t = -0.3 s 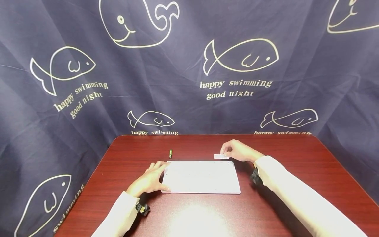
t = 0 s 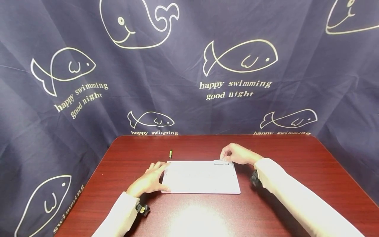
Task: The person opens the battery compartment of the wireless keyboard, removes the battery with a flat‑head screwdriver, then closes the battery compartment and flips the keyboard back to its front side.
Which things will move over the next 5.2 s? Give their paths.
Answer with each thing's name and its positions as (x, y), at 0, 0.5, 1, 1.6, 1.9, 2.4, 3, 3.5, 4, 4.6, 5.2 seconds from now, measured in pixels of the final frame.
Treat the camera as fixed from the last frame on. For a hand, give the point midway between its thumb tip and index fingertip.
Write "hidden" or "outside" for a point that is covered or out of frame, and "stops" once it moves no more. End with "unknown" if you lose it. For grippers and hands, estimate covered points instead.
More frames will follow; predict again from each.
white wireless keyboard: (201, 176) (201, 176) (201, 176) (201, 176) (201, 176) (198, 177) (195, 165) (186, 159) (188, 157) (190, 158) (193, 158)
left hand: (174, 177) (174, 177) (174, 177) (174, 177) (174, 177) (173, 172) (168, 148) (168, 135) (177, 136) (180, 137) (186, 139)
right hand: (228, 161) (228, 162) (228, 162) (226, 169) (225, 176) (226, 180) (221, 176) (202, 176) (201, 170) (200, 165) (201, 159)

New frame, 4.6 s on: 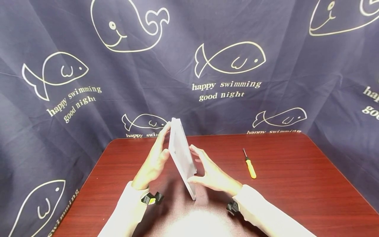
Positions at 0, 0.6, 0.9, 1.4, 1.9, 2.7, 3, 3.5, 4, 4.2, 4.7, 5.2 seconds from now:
white wireless keyboard: (183, 157) (186, 157) (187, 157) (188, 157) (189, 157) (190, 157) (191, 157) (193, 157) (199, 157) (201, 157) (208, 158) (203, 162)
left hand: (172, 137) (178, 139) (180, 139) (184, 141) (185, 143) (190, 149) (191, 150) (192, 153) (200, 158) (201, 161) (203, 170) (190, 174)
right hand: (193, 164) (194, 159) (195, 157) (195, 154) (196, 152) (196, 145) (196, 143) (198, 139) (205, 135) (210, 135) (225, 140) (233, 153)

